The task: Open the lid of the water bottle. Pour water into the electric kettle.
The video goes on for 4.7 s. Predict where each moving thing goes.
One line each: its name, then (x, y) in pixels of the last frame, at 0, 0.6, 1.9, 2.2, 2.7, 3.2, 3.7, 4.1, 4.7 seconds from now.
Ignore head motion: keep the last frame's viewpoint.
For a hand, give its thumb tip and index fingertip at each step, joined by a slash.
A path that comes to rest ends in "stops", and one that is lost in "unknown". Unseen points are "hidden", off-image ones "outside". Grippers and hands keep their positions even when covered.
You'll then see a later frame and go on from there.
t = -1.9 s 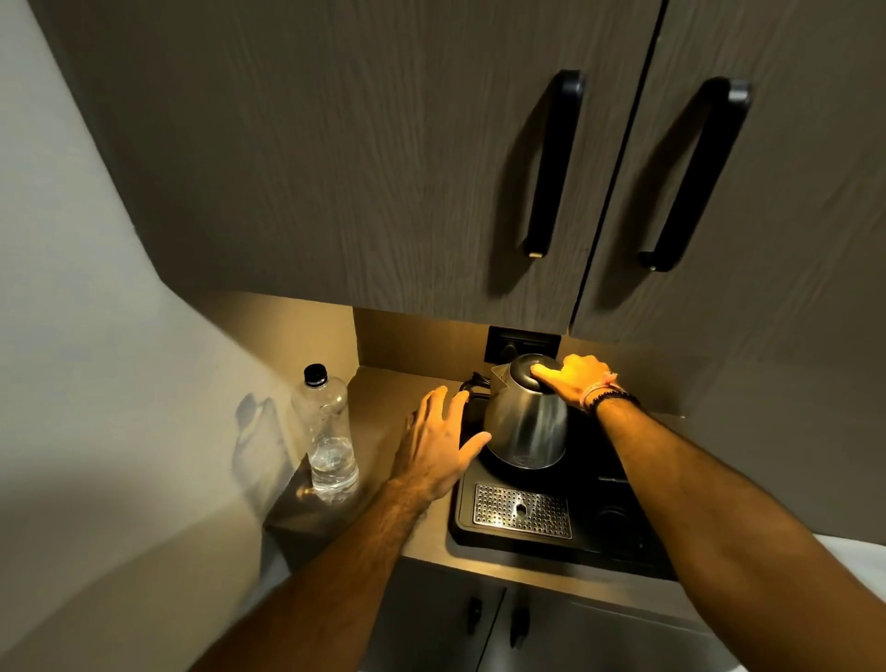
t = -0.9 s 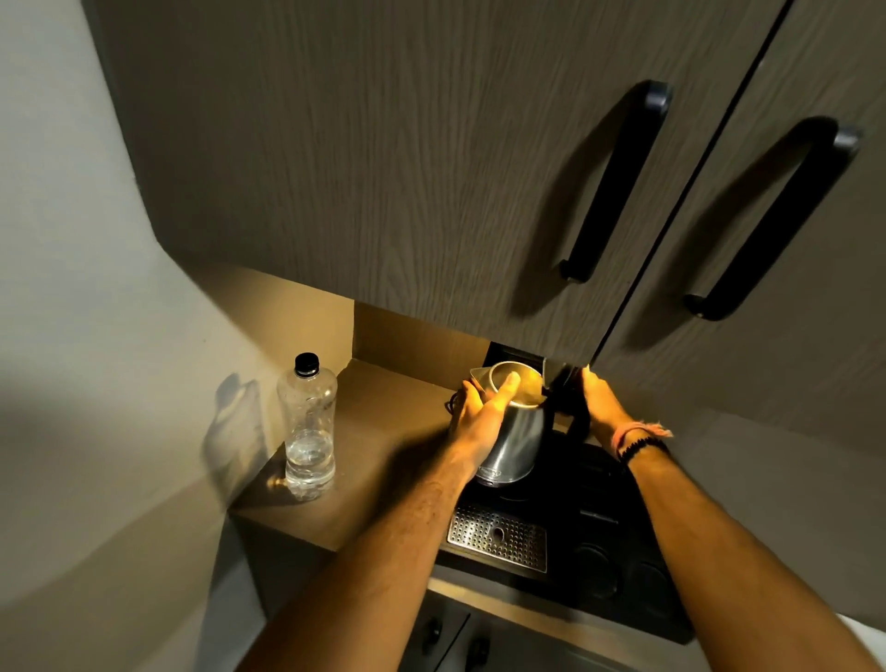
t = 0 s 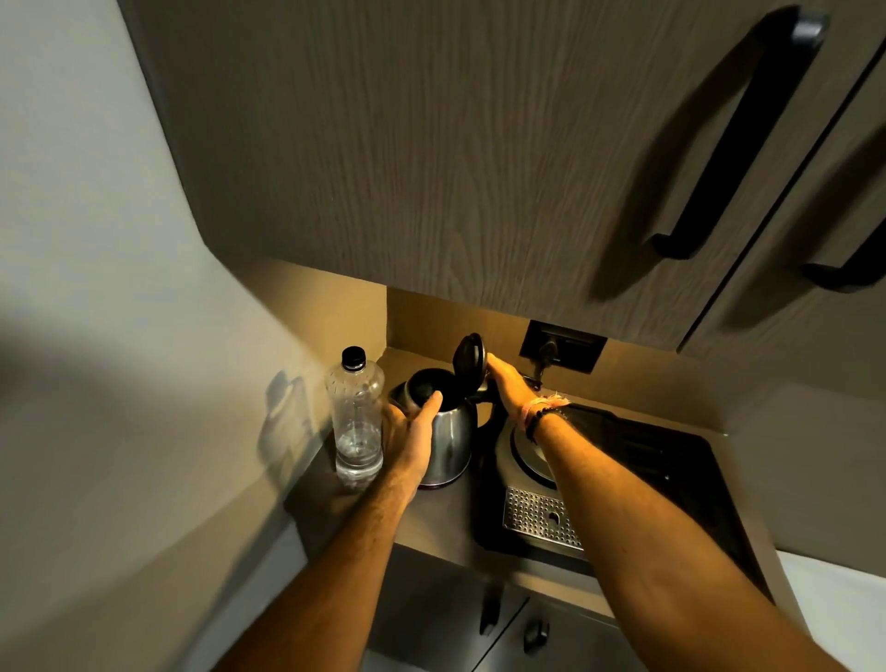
clear plastic water bottle: (357, 420) (357, 420) (357, 420) (357, 420) (356, 408) (370, 445) (359, 477) (357, 472) (365, 470)
black bottle cap: (353, 358) (353, 356) (418, 498) (417, 501) stops
left hand: (438, 390)/(392, 395) (360, 353)/(341, 330) (420, 501)/(420, 483) (428, 508)/(416, 495) (401, 409)/(331, 380) (407, 428)/(378, 372) (409, 461)/(378, 400) stops
right hand: (476, 357)/(467, 377) (482, 354)/(469, 364) (482, 374)/(493, 340) (481, 378)/(489, 341) (480, 370)/(495, 337) (480, 365)/(504, 334) (482, 362)/(520, 336) stops

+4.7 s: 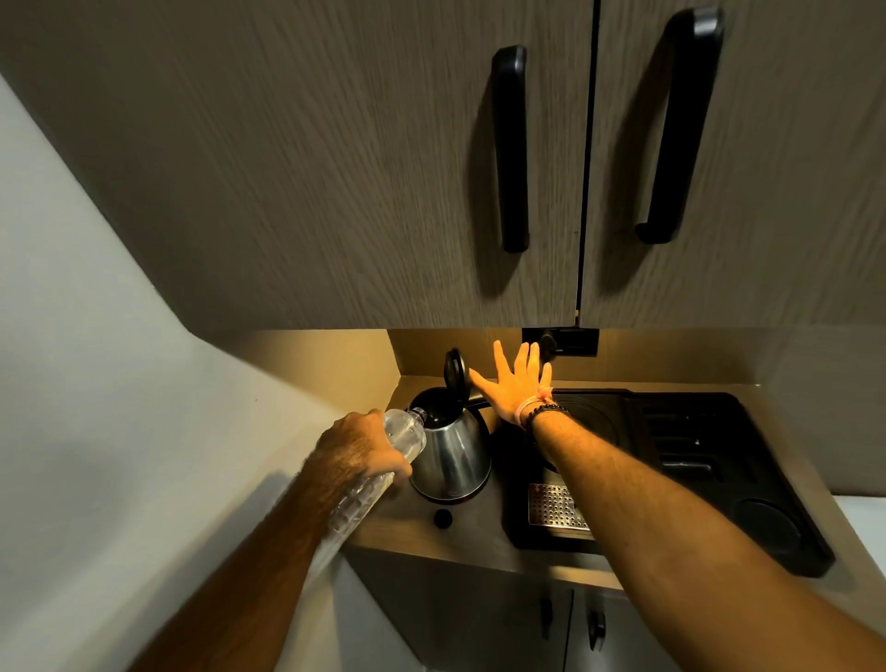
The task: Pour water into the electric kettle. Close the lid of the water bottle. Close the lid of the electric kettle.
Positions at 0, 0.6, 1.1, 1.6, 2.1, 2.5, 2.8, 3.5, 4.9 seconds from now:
clear plastic water bottle: (364, 493) (364, 494) (368, 480) (356, 458) (353, 449) stops
black bottle cap: (443, 518) (443, 518) (443, 518) (443, 518) (443, 518) (447, 513) (400, 445) (335, 391) (336, 395)
left hand: (410, 478)/(379, 426) (412, 475)/(380, 428) (404, 451)/(354, 417) (387, 436)/(320, 423) (427, 484)/(403, 482) (450, 515)/(445, 505) (409, 447)/(397, 433) (348, 389)/(333, 377) (449, 412)/(409, 389)
right hand: (471, 373)/(502, 342) (470, 374)/(500, 344) (470, 374)/(499, 346) (469, 374)/(497, 349) (471, 375)/(497, 350) (469, 374)/(498, 352) (468, 376)/(497, 354) (469, 375)/(498, 354) (484, 410)/(478, 390)

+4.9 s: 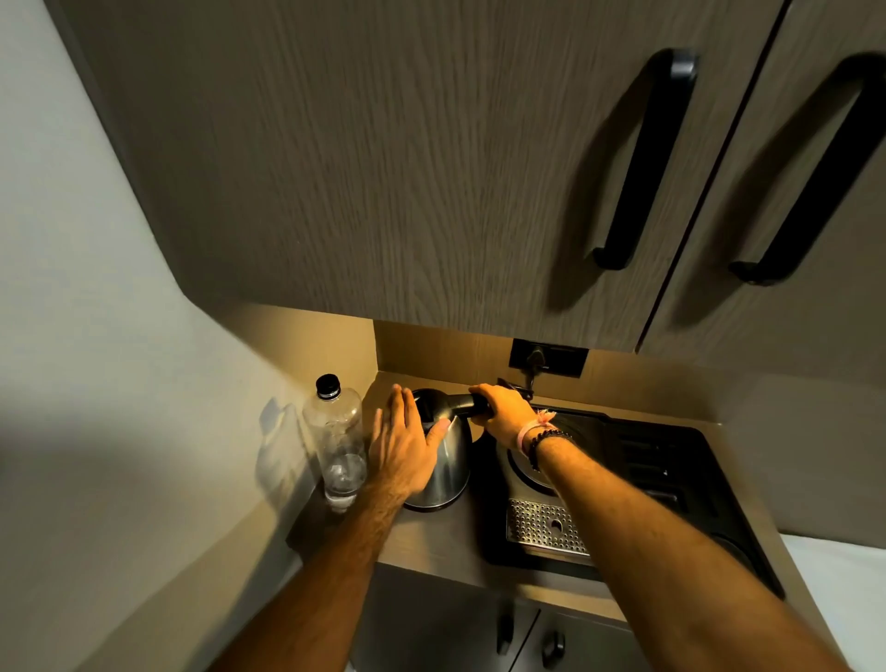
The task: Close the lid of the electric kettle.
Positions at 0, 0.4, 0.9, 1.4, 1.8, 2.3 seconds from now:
stainless steel electric kettle: (442, 450) (440, 447) (452, 418) (564, 422) stops
left hand: (444, 417)/(401, 387) (449, 425)/(390, 395) (461, 402)/(414, 402) (575, 398)/(528, 393) (578, 402)/(531, 389) (574, 418)/(523, 392)
right hand: (476, 419)/(471, 397) (470, 423)/(471, 405) (494, 397)/(499, 376) (613, 407)/(614, 387) (622, 409)/(622, 388) (632, 410)/(645, 385)

